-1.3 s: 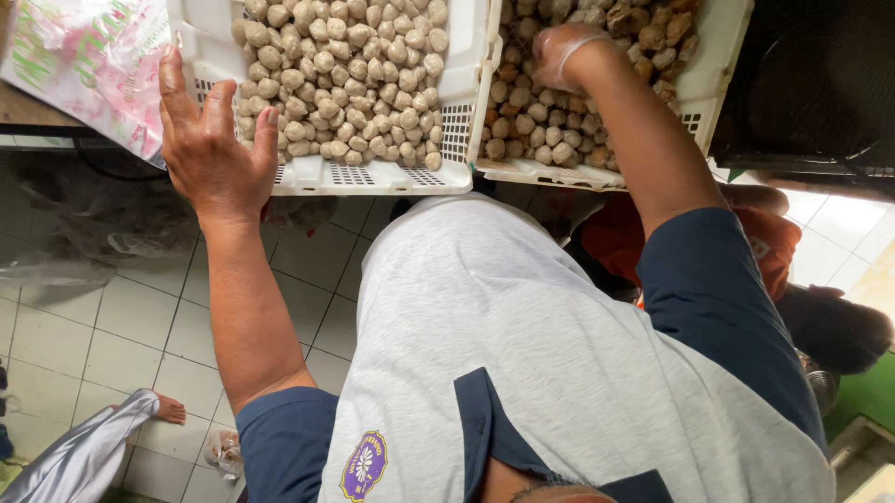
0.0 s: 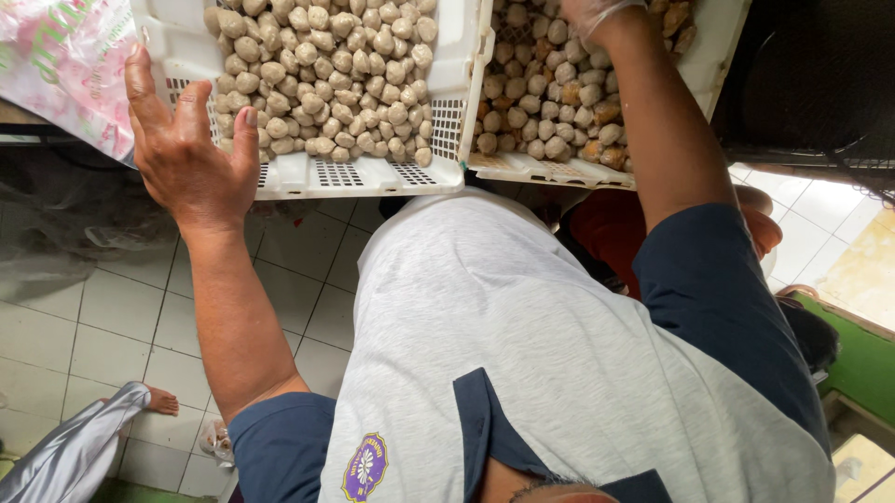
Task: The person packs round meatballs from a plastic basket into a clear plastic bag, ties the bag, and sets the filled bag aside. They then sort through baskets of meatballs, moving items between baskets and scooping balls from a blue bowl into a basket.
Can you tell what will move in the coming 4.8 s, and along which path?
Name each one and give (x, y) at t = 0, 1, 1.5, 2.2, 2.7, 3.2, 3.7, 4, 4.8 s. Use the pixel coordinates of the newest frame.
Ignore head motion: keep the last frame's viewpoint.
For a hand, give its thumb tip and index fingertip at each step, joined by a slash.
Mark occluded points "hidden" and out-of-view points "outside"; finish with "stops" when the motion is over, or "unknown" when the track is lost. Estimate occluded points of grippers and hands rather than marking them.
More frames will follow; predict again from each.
handful of meatballs: hidden hidden hidden (519, 124) hidden hidden (498, 67) (511, 42) (541, 61)
left hand: (244, 131)/(211, 104) (240, 130)/(210, 106) (239, 133)/(209, 111) (237, 136)/(205, 121) (241, 102)/(211, 89) (238, 95)/(213, 84) (235, 92)/(189, 80) (226, 96)/(190, 86) (219, 110)/(193, 104)
right hand: (548, 29)/(551, 13) (554, 88)/(555, 83) outside (527, 119)/(523, 117) (481, 116)/(485, 102) (459, 110)/(455, 97) (484, 80)/(482, 63) (499, 47)/(497, 38) (553, 80)/(545, 68)

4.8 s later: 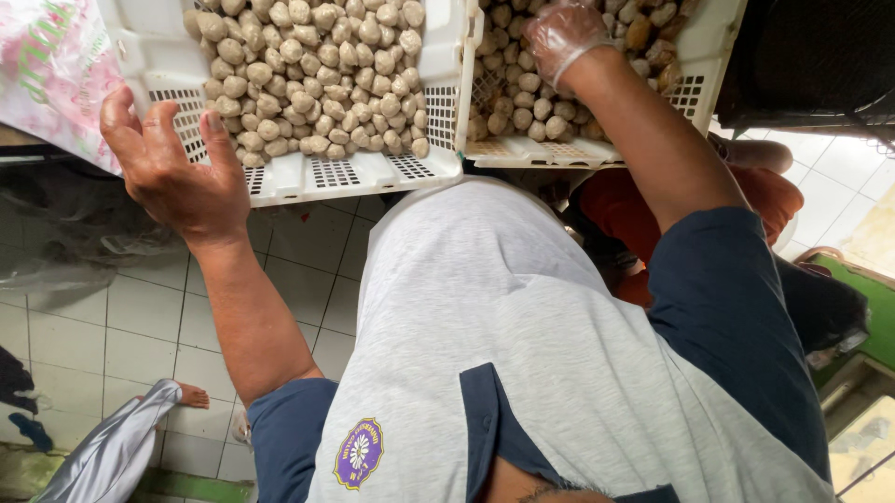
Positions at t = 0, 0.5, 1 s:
right hand: (551, 53)/(542, 41) (534, 54)/(546, 42) (467, 118)/(466, 88)

